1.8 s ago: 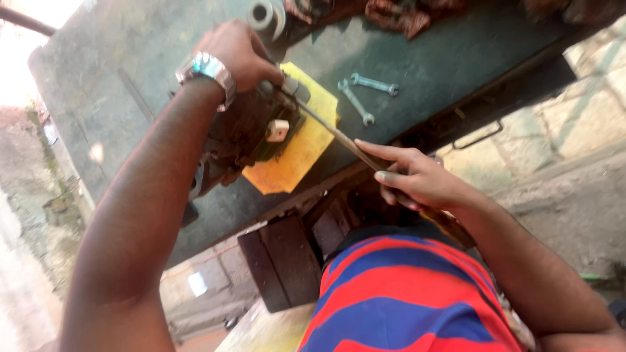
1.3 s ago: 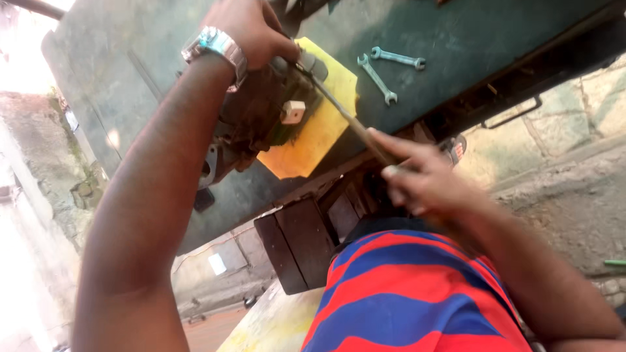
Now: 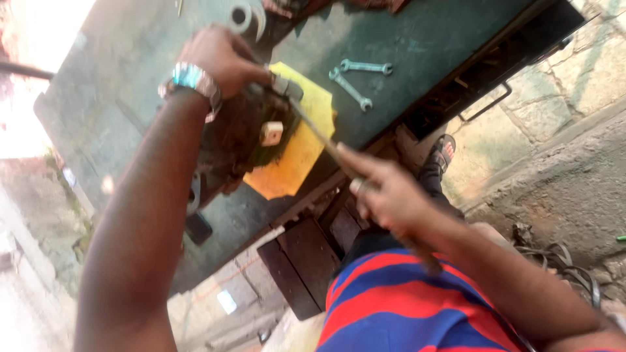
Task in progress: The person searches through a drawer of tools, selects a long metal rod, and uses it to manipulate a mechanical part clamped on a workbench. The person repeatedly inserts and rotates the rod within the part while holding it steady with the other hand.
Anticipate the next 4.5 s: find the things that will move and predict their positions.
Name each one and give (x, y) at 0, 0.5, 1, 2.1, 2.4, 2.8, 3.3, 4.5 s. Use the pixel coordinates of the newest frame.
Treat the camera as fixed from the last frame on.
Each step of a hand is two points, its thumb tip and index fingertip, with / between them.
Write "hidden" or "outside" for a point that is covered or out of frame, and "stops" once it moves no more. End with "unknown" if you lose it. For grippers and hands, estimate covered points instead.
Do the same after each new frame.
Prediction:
long rusty screwdriver rod: (356, 179) (363, 179) (362, 175) (381, 135) (381, 133) (369, 144) (383, 143) (397, 157)
round finned motor fan: (277, 83) (279, 93) (276, 85) (279, 69) (278, 69) (272, 74) (276, 72) hidden
left hand: (268, 82)/(253, 66) (269, 84)/(254, 65) (270, 84)/(253, 65) (268, 55)/(249, 48) (266, 63)/(246, 55) (271, 67)/(243, 56) (265, 65)/(241, 45) (252, 51)/(240, 46)
right hand: (354, 182)/(336, 142) (353, 191)/(344, 154) (357, 183)/(345, 149) (376, 128)/(354, 102) (376, 139)/(353, 110) (379, 152)/(358, 122) (378, 151)/(358, 123) (370, 148)/(350, 118)

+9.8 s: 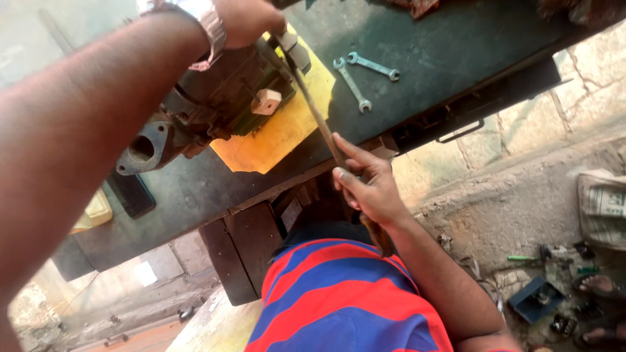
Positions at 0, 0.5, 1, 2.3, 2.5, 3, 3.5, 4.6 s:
long rusty screwdriver rod: (335, 154) (336, 150) (334, 168) (362, 144) (363, 145) (344, 145) (348, 153) (348, 153)
round finned motor fan: (291, 46) (294, 45) (297, 45) (286, 48) (288, 46) (283, 43) (271, 26) (282, 36)
right hand: (336, 174)/(337, 136) (336, 173)/(338, 137) (333, 186)/(336, 149) (363, 160)/(351, 114) (362, 160)/(350, 117) (348, 165)/(342, 126) (351, 176)/(346, 133) (348, 167)/(341, 126)

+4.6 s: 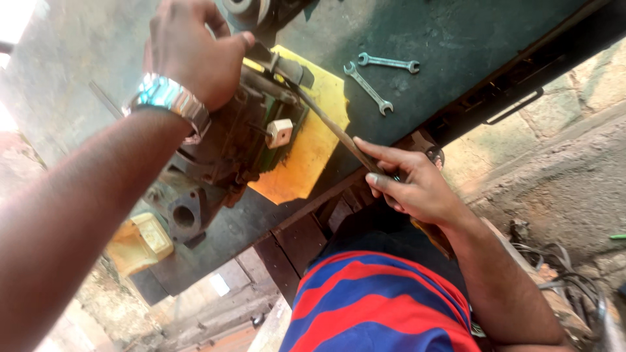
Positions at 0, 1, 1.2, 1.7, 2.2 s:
long rusty screwdriver rod: (370, 166) (366, 184) (369, 176) (367, 170) (364, 177)
dark metal pump motor: (230, 142) (230, 142) (230, 142) (218, 139) (218, 136)
left hand: (250, 35)/(219, 45) (248, 38)/(212, 15) (251, 25)/(220, 16) (258, 112)/(260, 30) (267, 105)/(262, 44)
right hand: (371, 182)/(358, 139) (370, 201)/(359, 156) (372, 190)/(360, 148) (368, 188)/(358, 148) (362, 195)/(355, 155)

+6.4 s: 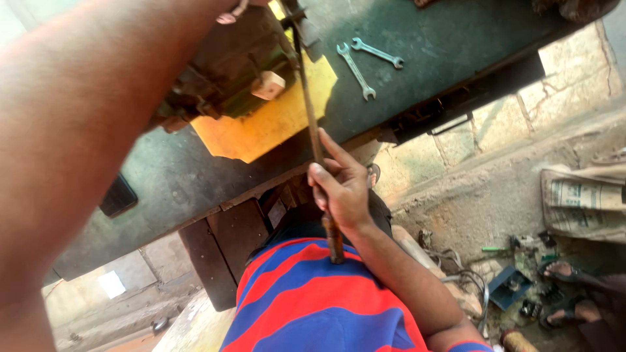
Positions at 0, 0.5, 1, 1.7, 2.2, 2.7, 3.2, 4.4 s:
long rusty screwdriver rod: (317, 147) (308, 132) (339, 119) (377, 102) outside stops
dark metal pump motor: hidden hidden (260, 47) (130, 52) (130, 52) (131, 28) (134, 32) (147, 21)
right hand: (312, 167)/(320, 126) (313, 174)/(324, 139) (292, 169)/(300, 135) (368, 132)/(379, 88) outside outside outside (365, 58)/(359, 39)

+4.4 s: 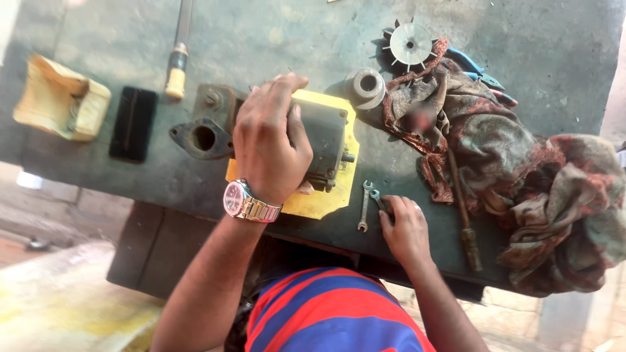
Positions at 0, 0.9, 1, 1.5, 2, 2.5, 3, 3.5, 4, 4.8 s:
small silver open-end wrench: (382, 205) (326, 223) (322, 223) (319, 212) (324, 217) (350, 232) (360, 197) (340, 195) (324, 215) (321, 206)
dark metal pump motor: (274, 135) (258, 144) (258, 144) (252, 143) (249, 143) (248, 141) (246, 143) (245, 145) (244, 146) (253, 141)
left hand: (291, 108)/(300, 81) (292, 125)/(310, 110) (294, 127)/(312, 112) (297, 131)/(311, 121) (296, 130)/(309, 122) (294, 128)/(305, 122) (292, 125)/(301, 123) (295, 126)/(302, 122) (301, 129)/(304, 125) (310, 190)/(303, 140)
right hand: (380, 212)/(385, 198) (316, 223)/(325, 215) (313, 223)/(321, 215) (307, 215)/(314, 215) (320, 212)/(319, 204) (348, 232)/(346, 210) (347, 200)/(355, 186) (326, 196)/(336, 183) (309, 211)/(312, 209) (309, 206)/(314, 236)

